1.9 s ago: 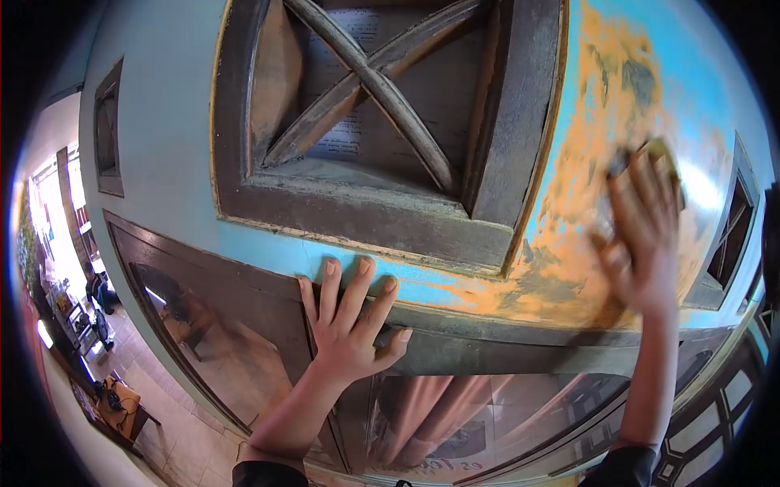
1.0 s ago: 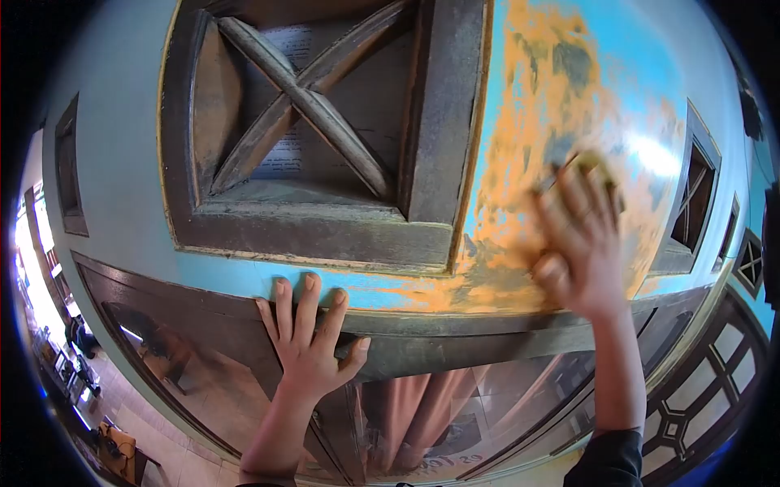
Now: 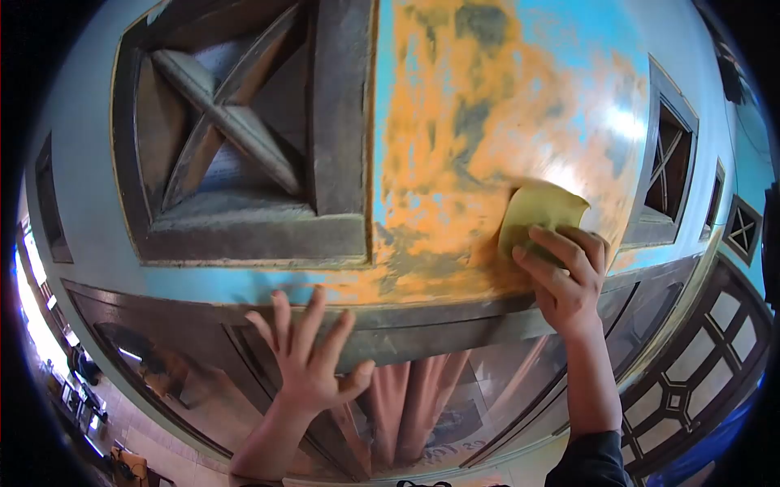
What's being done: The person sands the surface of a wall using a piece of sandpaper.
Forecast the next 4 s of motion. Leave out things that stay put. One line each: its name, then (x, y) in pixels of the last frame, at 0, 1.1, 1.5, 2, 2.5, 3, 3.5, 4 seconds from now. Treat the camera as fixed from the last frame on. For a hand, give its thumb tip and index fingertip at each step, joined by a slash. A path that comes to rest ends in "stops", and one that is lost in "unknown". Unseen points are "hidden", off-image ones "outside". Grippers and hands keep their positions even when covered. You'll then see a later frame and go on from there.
yellow-green piece of sandpaper: (542, 225) (550, 142) (543, 178) (517, 151) (478, 273) (241, 292) (261, 295) (206, 287)
left hand: (369, 358)/(342, 311) (552, 226)/(575, 161) (557, 260)/(571, 198) (548, 228)/(555, 160) (522, 324)/(513, 265) (320, 302)/(254, 263) (338, 324)/(282, 278) (280, 313)/(223, 271)
right hand: (536, 268)/(523, 252) (601, 253)/(609, 222) (604, 253)/(613, 221) (599, 256)/(610, 226) (582, 289)/(600, 254) (579, 303)/(600, 264) (504, 316)/(518, 276) (504, 313)/(520, 277)

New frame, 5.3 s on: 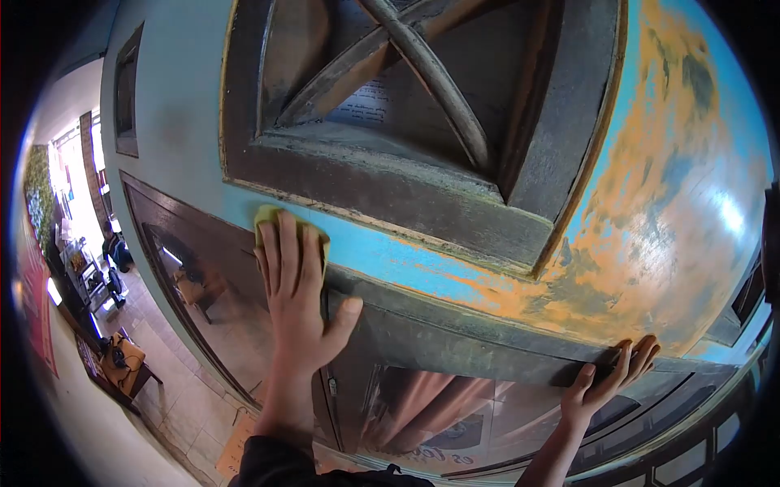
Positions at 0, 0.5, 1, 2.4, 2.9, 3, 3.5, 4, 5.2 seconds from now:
yellow-green piece of sandpaper: (291, 236) (291, 227) (307, 250) (458, 310) (602, 336) (627, 341) (671, 320) (668, 257) (719, 245)
left hand: (359, 295)/(306, 226) (366, 292)/(311, 221) (380, 313)/(331, 242) (523, 362)/(486, 299) (601, 375)/(623, 356) (617, 381)/(637, 367) (604, 360)/(612, 357) (537, 320)/(562, 276) (528, 323)/(547, 279)

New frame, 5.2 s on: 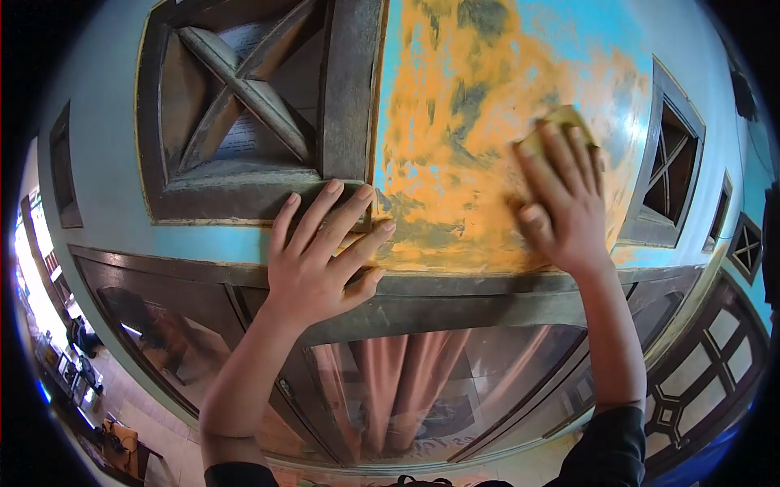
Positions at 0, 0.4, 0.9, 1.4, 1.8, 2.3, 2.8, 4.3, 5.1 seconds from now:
yellow-green piece of sandpaper: (561, 144) (571, 165) (600, 154) (619, 112) (611, 63) (634, 55) (639, 65) outside (495, 23)
left hand: (378, 265)/(382, 226) (387, 277)/(399, 238) (488, 69)/(515, 20) (511, 70)/(506, 4) (492, 64)/(504, 2) (490, 62)/(513, 13) (523, 7)/outside (565, 42)/outside (508, 101)/(523, 34)
right hand: (518, 205)/(522, 144) (531, 220)/(529, 169) (559, 194)/(570, 144) (582, 135)/(597, 89) (563, 75)/(577, 27) (598, 50)/(610, 16) (605, 65)/(621, 32) (616, 44)/(621, 18) (596, 57)/(608, 26)

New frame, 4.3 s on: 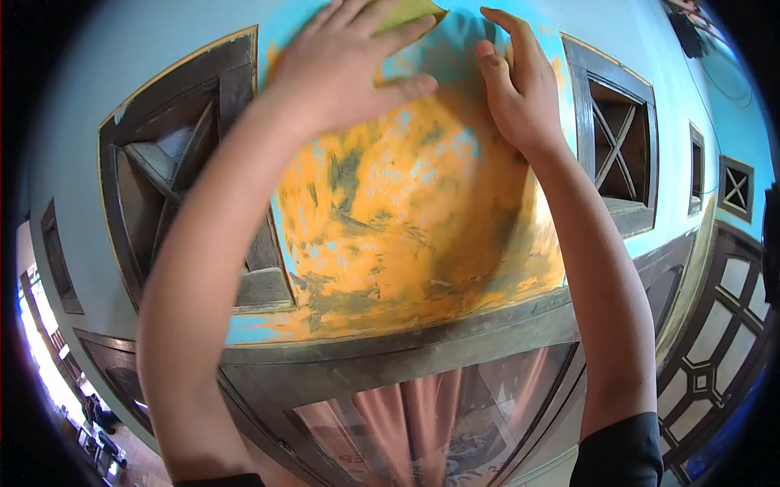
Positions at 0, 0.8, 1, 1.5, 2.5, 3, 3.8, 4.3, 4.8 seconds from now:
yellow-green piece of sandpaper: (397, 15) (344, 85) (342, 107) (362, 78) (410, 237) (343, 192) (262, 307) (224, 332) (181, 327)
left hand: (427, 69)/outside (384, 158)/(378, 82) (377, 187)/(375, 109) (403, 158)/(405, 79) (428, 309)/(435, 246) (387, 261)/(368, 192) (328, 344)/(281, 301) (280, 360)/(233, 322) (243, 351)/(195, 321)
right hand: (487, 42)/(491, 9) (477, 67)/(484, 25) (478, 83)/(483, 37) (493, 110)/(491, 58) (507, 145)/(507, 94) (522, 216)/(524, 168) (497, 321)/(510, 274) (480, 318)/(513, 271) (468, 331)/(502, 285)

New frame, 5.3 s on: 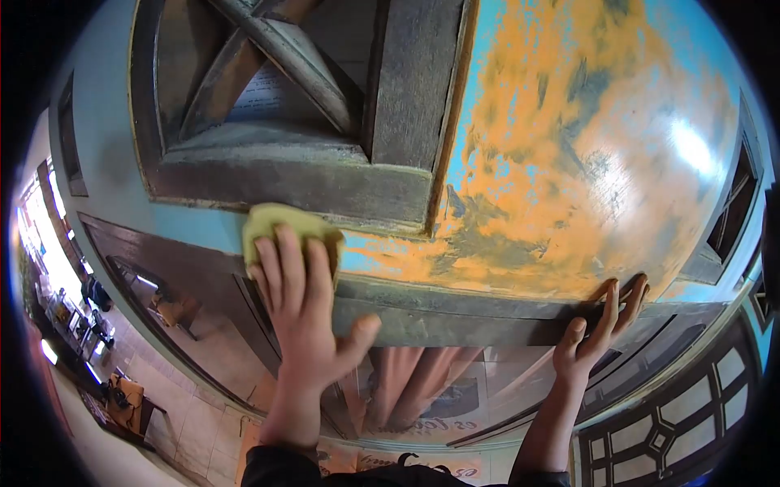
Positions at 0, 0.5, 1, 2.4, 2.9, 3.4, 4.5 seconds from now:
yellow-green piece of sandpaper: (291, 243) (258, 208) (344, 254) (332, 262) (251, 207) (275, 229) (360, 265)
left hand: (381, 317)/(312, 241) (363, 266)/(270, 199) (421, 308)/(357, 247) (398, 311)/(333, 248) (336, 258)/(258, 198) (369, 285)/(288, 220) (444, 330)/(379, 265)
right hand: (581, 319)/(615, 277) (622, 302)/(649, 262) (620, 305)/(640, 269) (617, 307)/(640, 271) (615, 305)/(640, 271) (611, 305)/(639, 271) (598, 311)/(626, 279)

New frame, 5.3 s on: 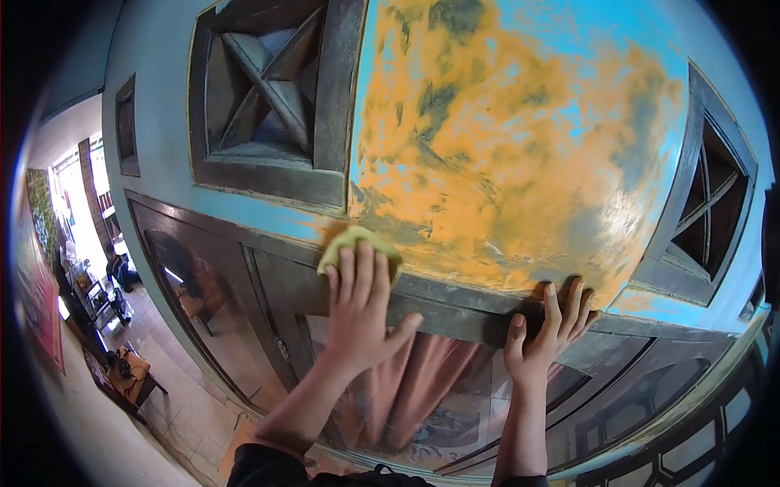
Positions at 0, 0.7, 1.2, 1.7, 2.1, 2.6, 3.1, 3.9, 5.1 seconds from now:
yellow-green piece of sandpaper: (360, 257) (496, 237) (547, 111) (468, 100) (486, 136) (465, 163) (429, 208) (445, 209) (582, 294)
left hand: (415, 311)/(376, 250) (486, 286)/(507, 265) (366, 268)/(372, 219) (346, 253)/(346, 202) (345, 251)/(346, 200) (343, 250)/(347, 201) (341, 261)/(342, 212) (355, 307)/(349, 254) (462, 328)/(454, 269)
right hand: (521, 314)/(547, 283) (535, 346)/(552, 305) (486, 175)/(504, 100) (413, 152)/(430, 92) (429, 185)/(463, 123) (401, 216)/(432, 156) (365, 258)/(382, 208) (371, 253)/(399, 195) (508, 326)/(546, 280)

